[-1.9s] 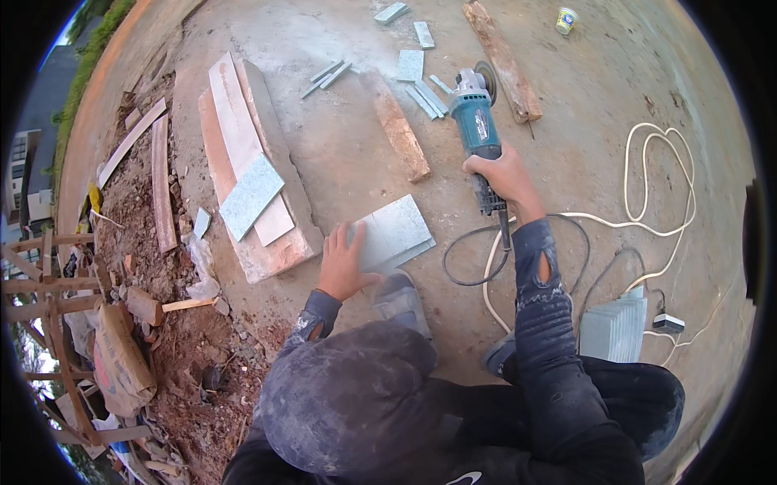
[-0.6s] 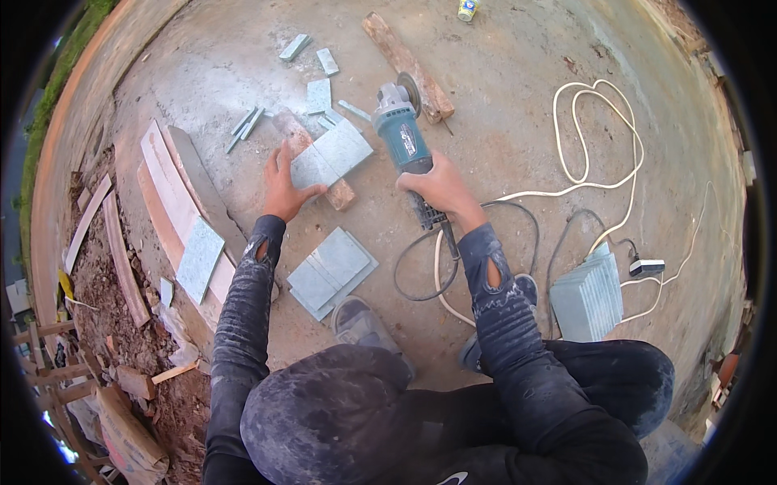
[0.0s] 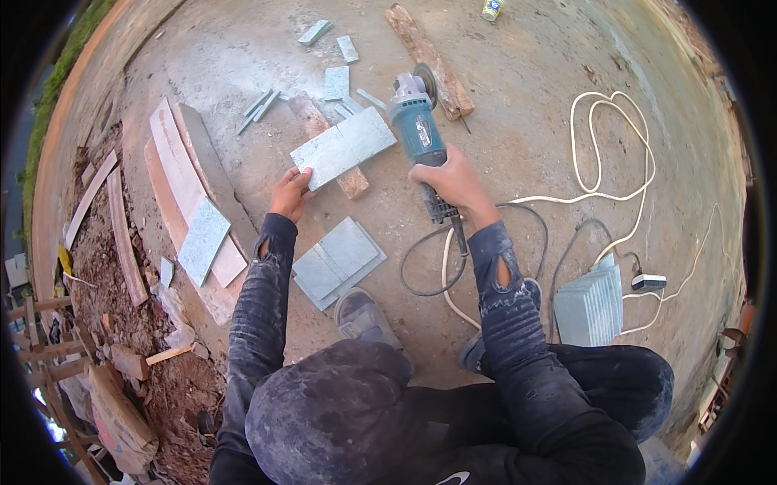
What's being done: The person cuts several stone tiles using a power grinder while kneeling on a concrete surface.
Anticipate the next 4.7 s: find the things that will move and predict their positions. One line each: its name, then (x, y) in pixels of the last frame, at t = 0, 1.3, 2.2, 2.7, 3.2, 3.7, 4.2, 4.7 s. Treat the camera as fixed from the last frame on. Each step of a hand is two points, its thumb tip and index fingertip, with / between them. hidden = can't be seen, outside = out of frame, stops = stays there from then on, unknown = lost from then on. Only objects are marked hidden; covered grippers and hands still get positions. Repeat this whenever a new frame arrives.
teal angle grinder: (421, 133) (327, 149) (329, 143) stops
left hand: (309, 169)/(309, 165) (310, 160)/(310, 155) (305, 155)/(307, 154) (312, 159)/(312, 162) stops
right hand: (416, 172)/(428, 161) (334, 187)/(357, 162) (333, 183)/(356, 160) stops

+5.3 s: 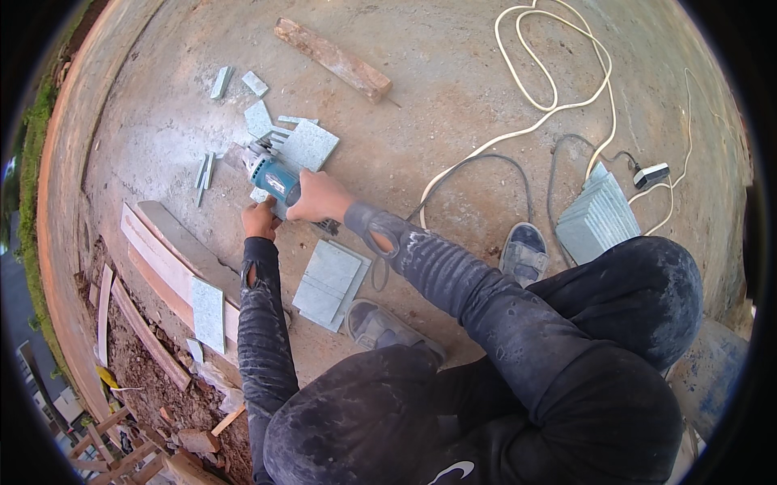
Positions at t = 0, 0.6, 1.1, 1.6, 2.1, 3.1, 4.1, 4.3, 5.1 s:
teal angle grinder: (277, 182) (282, 185) (288, 187) (296, 193) (306, 199) (321, 208) (305, 196) (301, 194) (282, 181)
right hand: (294, 213)/(309, 183) (299, 218)/(315, 188) (306, 221)/(320, 192) (316, 226)/(328, 198) (327, 233)/(338, 204) (342, 244)/(353, 214) (328, 230)/(338, 204) (323, 226)/(334, 201) (299, 216)/(312, 189)

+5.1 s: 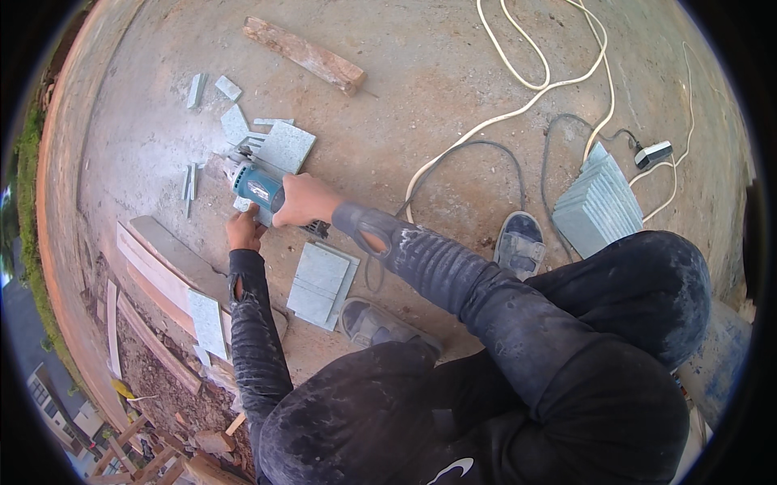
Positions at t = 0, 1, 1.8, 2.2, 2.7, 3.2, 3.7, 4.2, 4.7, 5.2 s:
teal angle grinder: (262, 188) (259, 185) (262, 187) (266, 189) (278, 197) (291, 203) (302, 208) (312, 212) (307, 208) (295, 202)
right hand: (282, 222)/(295, 192) (279, 221)/(291, 191) (284, 223)/(296, 192) (286, 223)/(299, 192) (299, 228)/(310, 198) (314, 234)/(323, 204) (325, 241)/(334, 210) (335, 244)/(340, 215) (330, 238)/(336, 210) (319, 233)/(327, 204)

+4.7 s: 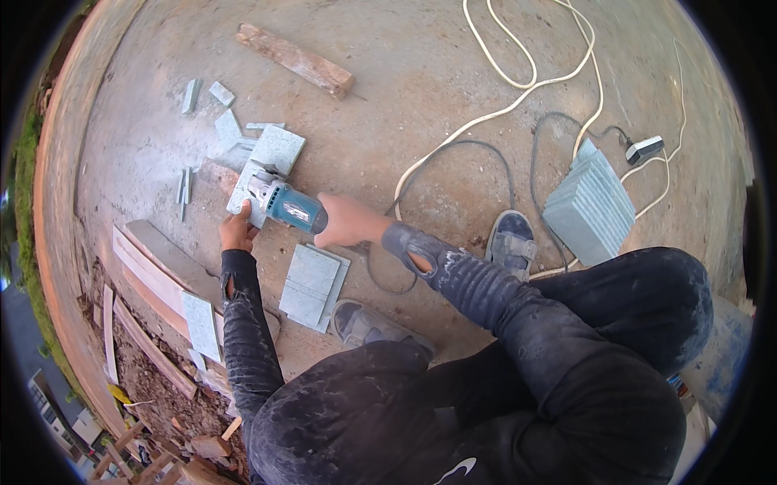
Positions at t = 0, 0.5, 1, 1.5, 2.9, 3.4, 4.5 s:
teal angle grinder: (297, 210) (286, 204) (273, 198) (261, 193) (258, 193) (261, 196) (272, 205)
right hand: (321, 239)/(327, 212) (309, 234)/(317, 206) (296, 229)/(304, 201) (284, 226)/(295, 197) (284, 223)/(293, 202) (285, 227)/(296, 198) (296, 236)/(306, 208)

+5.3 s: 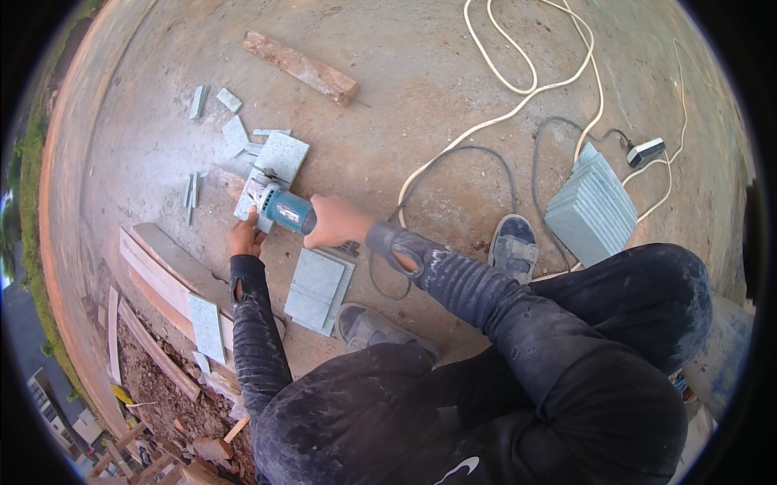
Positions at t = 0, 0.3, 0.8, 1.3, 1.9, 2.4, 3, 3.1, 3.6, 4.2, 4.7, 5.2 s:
teal angle grinder: (289, 211) (293, 213) (300, 193) (312, 154) (309, 155) (301, 155) (302, 153) (303, 149) (335, 126) (367, 115) (278, 186) (260, 206)
pale blue-green stone tile: (272, 179) (256, 201) (262, 206) (224, 231) (220, 261) (221, 332) (228, 330) (227, 333) (214, 342) stops
square pale blue-green tile piece: hidden (287, 160) (287, 160) (287, 160) (287, 160) (287, 160) (287, 160) (287, 160) (287, 160) (278, 161) (272, 211) (272, 200)
left hand: (253, 209)/(254, 209) (253, 209)/(254, 208) (252, 216)/(254, 210) (238, 226)/(244, 214) (227, 258)/(235, 244) (214, 353)/(212, 344) (222, 347)/(224, 352) (222, 347)/(224, 354) (253, 177)/(240, 166) (273, 160)/(266, 153) (261, 214)/(263, 216) (260, 223)/(259, 220)
right hand: (314, 242)/(322, 213) (316, 244)/(325, 216) (323, 229)/(332, 202) (328, 195)/(336, 169) (325, 194)/(331, 172) (320, 191)/(323, 174) (321, 189)/(326, 175) (322, 188)/(328, 173) (344, 168)/(351, 152) (368, 160)/(376, 142) (300, 221)/(312, 191) (282, 240)/(292, 207)

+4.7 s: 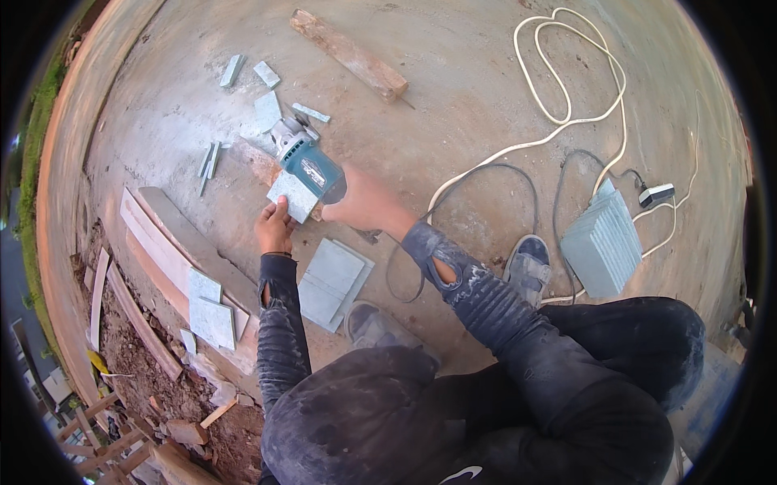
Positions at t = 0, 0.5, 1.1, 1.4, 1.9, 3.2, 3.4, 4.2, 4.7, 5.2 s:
teal angle grinder: (313, 170) (287, 187) (280, 189) (281, 188) (285, 190) (359, 127) (363, 124) (363, 128) (369, 128) (382, 119)
square pale blue-green tile piece: (293, 195) (293, 184) (291, 184) (291, 184) (292, 183) (234, 247) (206, 314) (214, 314) stops
pale blue-green stone tile with scored lines: (330, 281) (330, 281) (330, 281) (330, 281) (330, 281) (330, 281) (330, 281) (330, 281) (335, 273) (320, 230)
left hand: (281, 197)/(282, 200) (277, 206)/(276, 203) (277, 207)/(278, 200) (277, 208)/(279, 201) (278, 208)/(279, 201) (214, 267)/(220, 266) (191, 329)/(197, 322) (235, 335)/(221, 335) (341, 313)/(297, 280) (322, 274)/(282, 237)
right hand: (332, 209)/(347, 181) (305, 226)/(319, 195) (297, 227)/(313, 193) (298, 226)/(314, 193) (303, 226)/(316, 194) (365, 168)/(376, 151) (369, 164)/(376, 151) (367, 166)/(376, 153) (372, 164)/(379, 151) (382, 156)/(389, 142)

